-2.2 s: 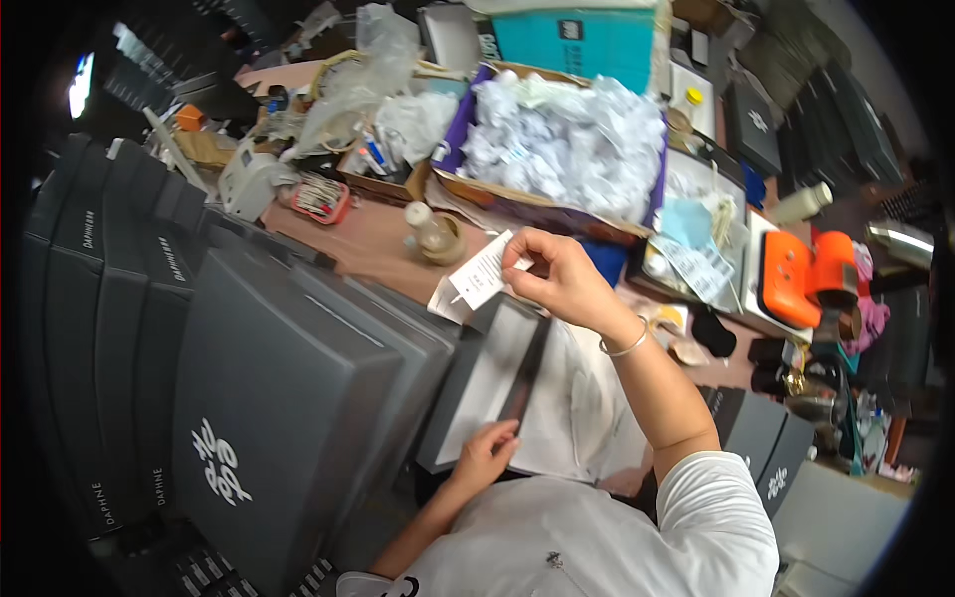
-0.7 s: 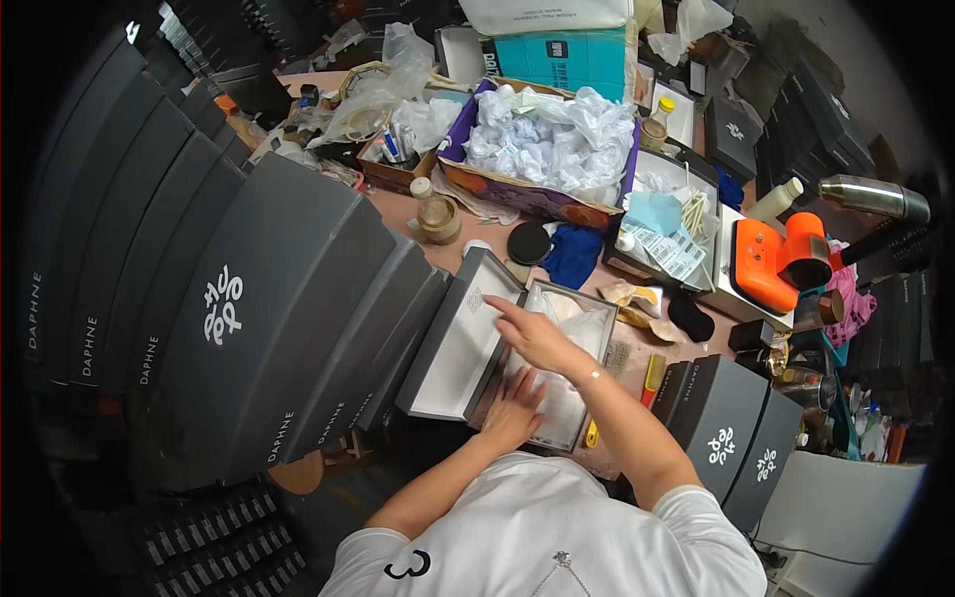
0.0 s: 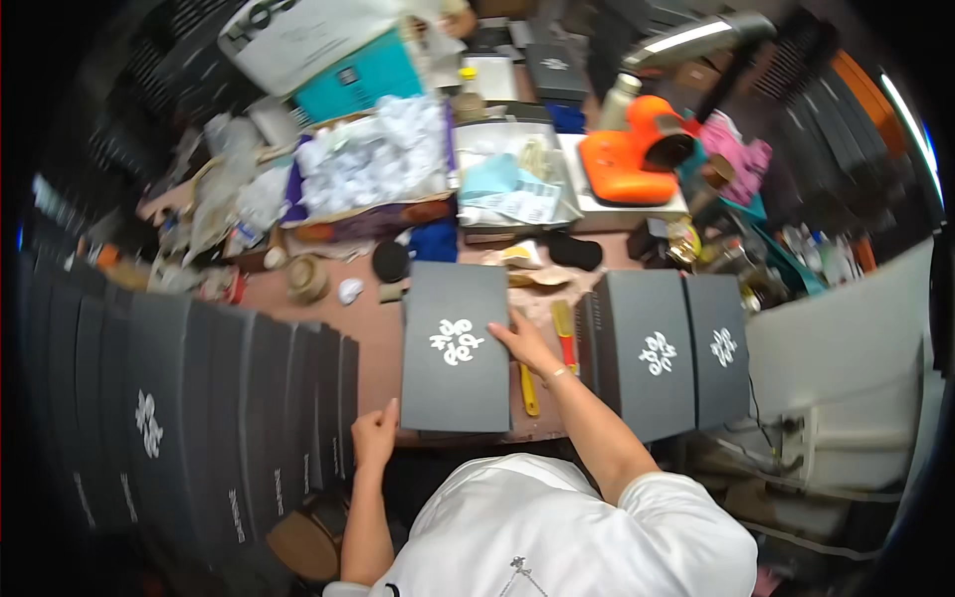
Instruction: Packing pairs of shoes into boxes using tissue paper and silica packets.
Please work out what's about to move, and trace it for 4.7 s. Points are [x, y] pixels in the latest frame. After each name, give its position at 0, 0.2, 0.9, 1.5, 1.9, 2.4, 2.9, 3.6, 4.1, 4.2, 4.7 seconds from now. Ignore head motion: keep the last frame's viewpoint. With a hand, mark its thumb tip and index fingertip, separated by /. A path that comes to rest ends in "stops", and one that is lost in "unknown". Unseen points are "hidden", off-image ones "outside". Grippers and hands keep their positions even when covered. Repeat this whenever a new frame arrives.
dark gray shoebox lid with white logo: [457, 345] [445, 356] [747, 336] [756, 343] stops
dark gray shoebox base: [457, 358] [445, 368] [736, 347] [721, 348] stops
dark gray shoebox lid with white logo: [149, 422] [149, 422] [149, 422] [151, 380] [208, 408] [443, 395] [368, 387] [363, 357] stops
dark gray shoebox base: [221, 425] [221, 425] [221, 425] [219, 391] [272, 482] [464, 434] [433, 395] [433, 395] [433, 395] [433, 395] [446, 387]
beige high-heeled mule: hidden hidden hidden hidden hidden hidden [444, 349] [470, 348] [435, 384] [434, 391] [366, 384]
white translucent shoe bag: hidden hidden hidden hidden hidden hidden [443, 375] [452, 335] stops
left hand: [394, 407]/[393, 423] [404, 378]/[404, 376] [551, 394]/[559, 358] [132, 415]/[120, 397] [166, 436]/[154, 394] [403, 386]/[413, 384] [364, 392]/[344, 361] [451, 408]/[454, 390] [418, 383]/[445, 371] [421, 388]/[448, 376] [345, 388]/[374, 374]
right hand: [490, 331]/[500, 313] [478, 337]/[491, 320] [790, 340]/[779, 317] [343, 482]/[317, 428] [241, 425]/[268, 336] [474, 371]/[473, 366] [471, 390]/[460, 354] [470, 341]/[467, 290] [465, 414]/[439, 381] [469, 424]/[438, 398] [509, 446]/[500, 438]

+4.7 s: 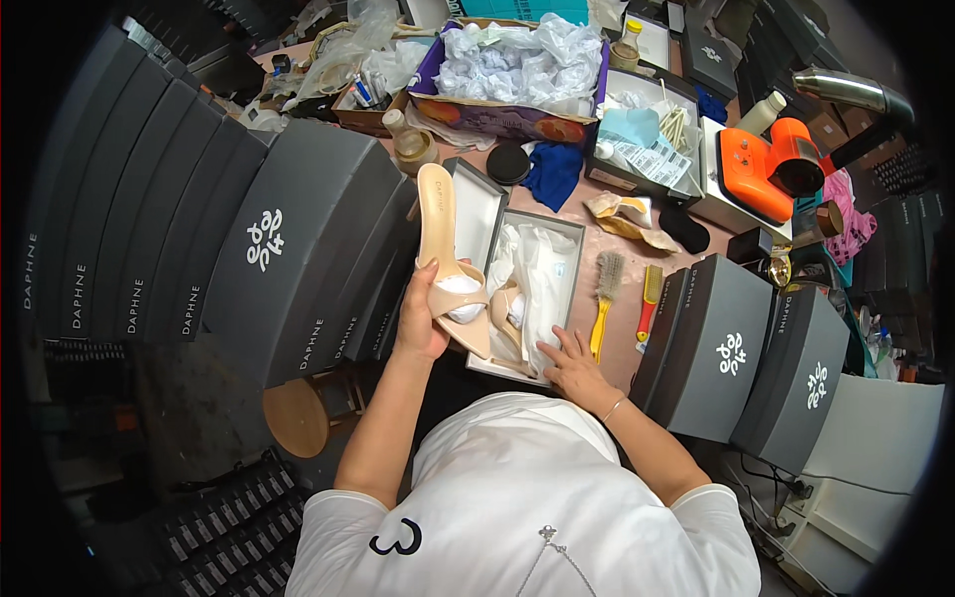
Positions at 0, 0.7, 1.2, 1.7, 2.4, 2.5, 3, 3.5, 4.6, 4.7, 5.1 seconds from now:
dark gray shoebox base: [527, 298] [547, 270] [538, 290] stops
beige high-heeled mule: [449, 266] [423, 281] [462, 283] [491, 319] [623, 293] [624, 293] [619, 297] [643, 296] stops
beige high-heeled mule: [507, 313] [507, 313] [507, 313] [507, 313] [530, 288] [539, 276] [542, 310] [527, 274] [504, 350] [498, 362] [461, 430]
white translucent shoe bag: [540, 291] [540, 291] [540, 291] [540, 291] [540, 291] [540, 291] [540, 291] [535, 260] [537, 275] stops
left hand: [426, 262]/[459, 259] [373, 272]/[433, 259] [411, 272]/[474, 268] [461, 299]/[498, 293] [516, 305]/[520, 307] [515, 299]/[523, 301] [521, 334]/[540, 313] [505, 293]/[520, 270] [513, 300]/[555, 310] [511, 302]/[556, 314] [513, 328]/[542, 334]
right hand: [555, 386]/[549, 375] [594, 288]/[617, 290] [550, 380]/[554, 361] [493, 361]/[496, 322] [639, 326]/[624, 289] [639, 328]/[623, 291] [634, 334]/[621, 295] [561, 289]/[555, 246] [535, 363]/[512, 317] [531, 360]/[512, 320] [502, 427]/[499, 379]

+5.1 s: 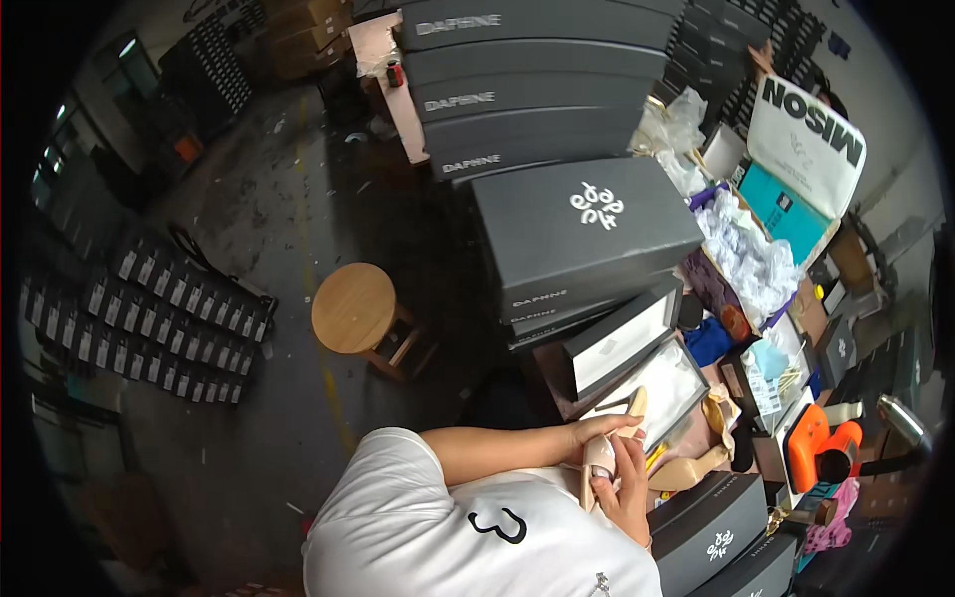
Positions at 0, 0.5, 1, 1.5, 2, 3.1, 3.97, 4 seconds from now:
beige high-heeled mule: [688, 469] [688, 469] [688, 469] [688, 469] [688, 469] [685, 456] outside outside
beige high-heeled mule: [607, 451] [495, 472] [496, 502] [484, 467] [591, 455] [614, 387] [512, 565] [511, 565]
left hand: [640, 416]/[642, 436] [527, 446]/[526, 468] [470, 448]/[497, 489] [473, 442]/[505, 458] [588, 422]/[620, 457] [631, 374]/[629, 394] [533, 565]/[533, 583] [535, 563]/[532, 583]
right hand: [591, 474]/[614, 440] [461, 470]/[473, 474] [493, 505]/[481, 492] [469, 516]/[491, 486] [577, 518]/[591, 476] [676, 450]/[687, 461] outside/[486, 594] outside/[487, 593]

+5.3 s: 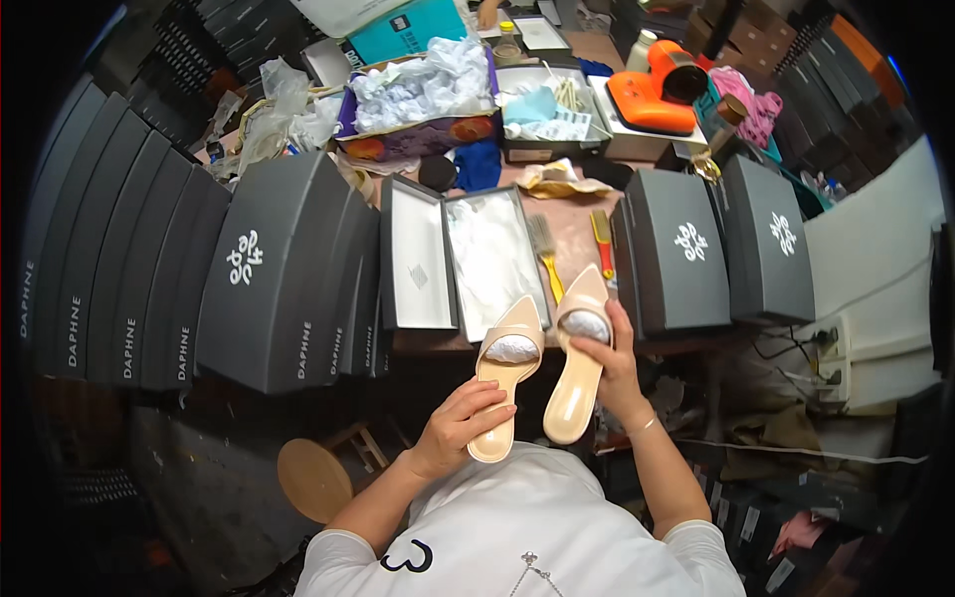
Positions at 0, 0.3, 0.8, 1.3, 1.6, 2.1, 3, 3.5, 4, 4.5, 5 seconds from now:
beige high-heeled mule: [579, 354] [566, 228] [570, 210] stops
beige high-heeled mule: [503, 376] [472, 278] [549, 259] [595, 218] [597, 200] [567, 208] [547, 218] [600, 183] [543, 223] [492, 184] [521, 210]
white translucent shoe bag: [492, 257] [492, 257] [497, 257] [491, 235] [467, 114] [487, 190] [494, 203] [483, 193] [483, 182] [474, 150] [485, 168]
left hand: [499, 431]/[512, 407] [473, 336]/[487, 314] [467, 233]/[469, 220] [473, 215]/[464, 214] [465, 123]/[441, 140] [537, 229]/[526, 226] [574, 243]/[572, 254] [476, 227]/[476, 220] [473, 252]/[464, 232] [477, 206]/[479, 192] [478, 194]/[479, 184]
right hand: [577, 358]/[576, 340] [569, 244]/[568, 220] [569, 300]/[557, 272] [632, 249]/[588, 249] [632, 231]/[588, 230] [606, 242]/[563, 232] [591, 251]/[552, 246] [648, 220]/[605, 218] [557, 229]/[535, 226] [509, 210]/[494, 208] [508, 223]/[503, 216]

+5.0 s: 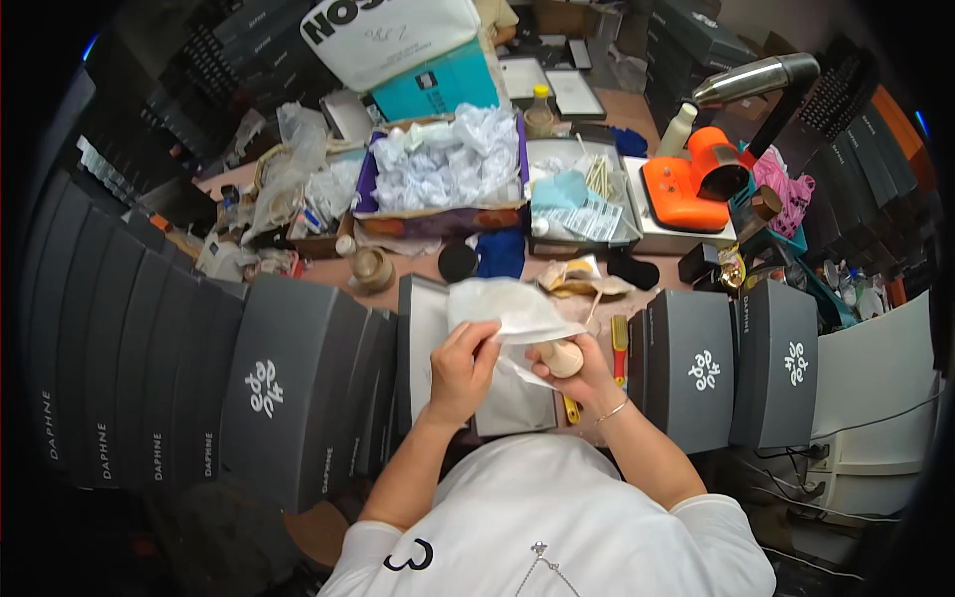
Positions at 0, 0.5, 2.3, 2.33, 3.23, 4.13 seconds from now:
beige high-heeled mule: [592, 319] [592, 319] [592, 319] [592, 319] [568, 401] [534, 386]
beige high-heeled mule: [540, 340] [588, 354] [598, 245] stops
white translucent shoe bag: [507, 313] [578, 345] [595, 242] stops
white translucent shoe bag: [515, 396] [515, 396] [527, 320] [525, 330] [473, 284] [483, 306]
left hand: [498, 342]/[500, 331] [622, 432]/[629, 407] [504, 384]/[492, 336] [498, 391]/[492, 351] [499, 307]/[504, 297] [504, 361]/[505, 348]
right hand: [526, 346]/[521, 333] [572, 385]/[575, 364] [526, 360]/[526, 364] [524, 358]/[524, 362] [603, 423]/[581, 398] [567, 402]/[542, 387]

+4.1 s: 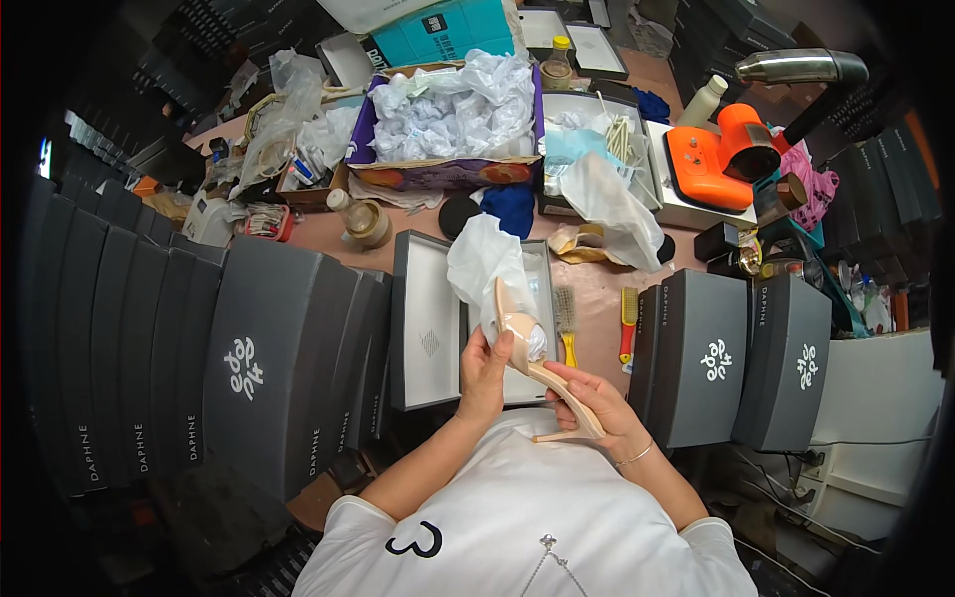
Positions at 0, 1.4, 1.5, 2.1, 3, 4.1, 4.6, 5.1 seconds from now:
beige high-heeled mule: [540, 366] [577, 367] [579, 368] [612, 347] [595, 300] hidden hidden hidden
white translucent shoe bag: [488, 272] [563, 293] [565, 294] [603, 339] [592, 298] hidden hidden hidden
white tissue paper sheet: [522, 373] [522, 373] [522, 373] [522, 373] [531, 324] [550, 309] [504, 291] [517, 306]
small blue and white silica packet: hidden [476, 268] [476, 268] [476, 268] [476, 268] [476, 268] [519, 264] [530, 282]
left hand: [508, 335]/[509, 318] [525, 326]/[539, 306] [530, 325]/[542, 305] [604, 428]/[629, 404] [504, 360]/[500, 341] [518, 316]/[513, 306] [428, 309]/[435, 299] [466, 330]/[448, 317]
right hand: [574, 384]/[546, 364] [608, 373]/[572, 353] [609, 374]/[571, 353] [584, 349]/[585, 331] [602, 324]/[592, 318] [539, 343]/[532, 305] [503, 317]/[520, 274] [595, 317]/[604, 270]

